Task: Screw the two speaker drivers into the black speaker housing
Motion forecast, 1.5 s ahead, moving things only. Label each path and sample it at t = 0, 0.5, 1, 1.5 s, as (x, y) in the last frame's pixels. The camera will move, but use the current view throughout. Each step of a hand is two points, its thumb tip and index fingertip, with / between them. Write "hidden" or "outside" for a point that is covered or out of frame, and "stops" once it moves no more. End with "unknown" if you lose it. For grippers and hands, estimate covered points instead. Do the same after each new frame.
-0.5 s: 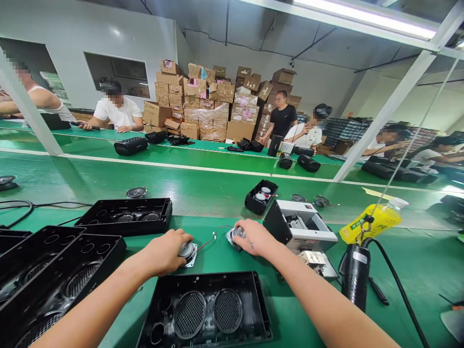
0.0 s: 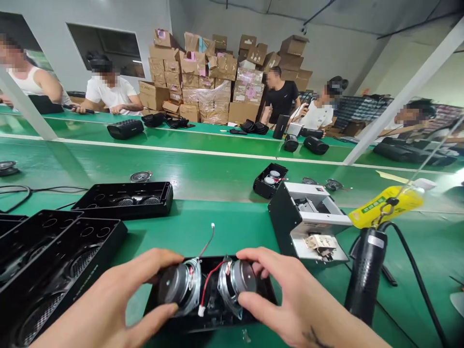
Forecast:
speaker driver with red and black wire: (179, 287) (195, 293) stops
left hand: (172, 298)/(175, 260) (189, 311)/(200, 294) (194, 304)/(204, 294) (199, 296)/(207, 286)
right hand: (247, 293)/(236, 263) (234, 303)/(226, 274) (238, 307)/(227, 276) (237, 305)/(229, 284)

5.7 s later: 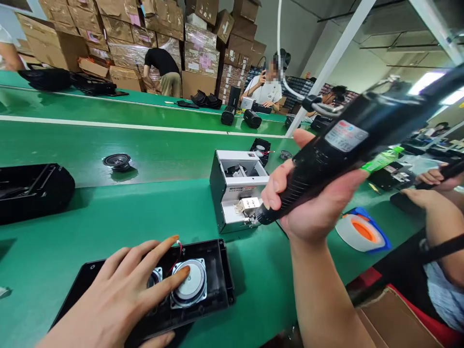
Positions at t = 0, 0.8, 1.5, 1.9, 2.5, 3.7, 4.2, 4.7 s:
black electric screwdriver: (337, 150) (282, 168) (245, 181) (237, 182) (223, 183) (339, 158) (339, 137) (337, 152)

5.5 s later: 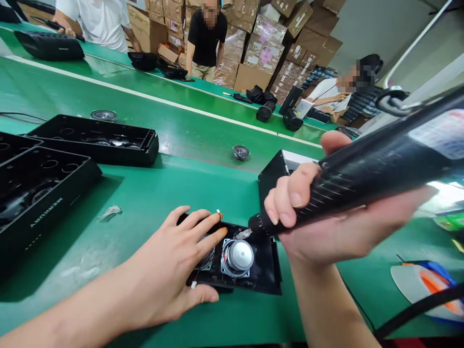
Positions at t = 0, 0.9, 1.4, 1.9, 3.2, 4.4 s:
black electric screwdriver: (370, 166) (333, 193) (325, 195) (334, 195) (326, 176) (361, 199)
left hand: (220, 295)/(226, 234) (226, 241)/(228, 247) (228, 240)/(228, 249) (229, 241)/(228, 249) (227, 243)/(223, 245) (230, 242)/(226, 251)

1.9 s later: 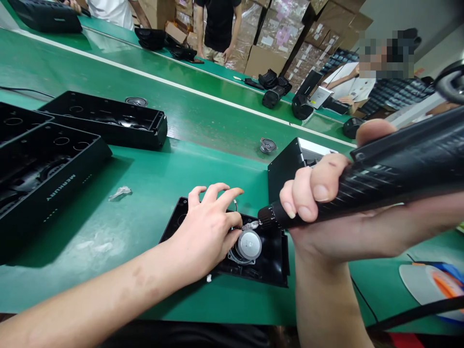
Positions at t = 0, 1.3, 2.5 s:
black electric screwdriver: (381, 176) (373, 153) (403, 186)

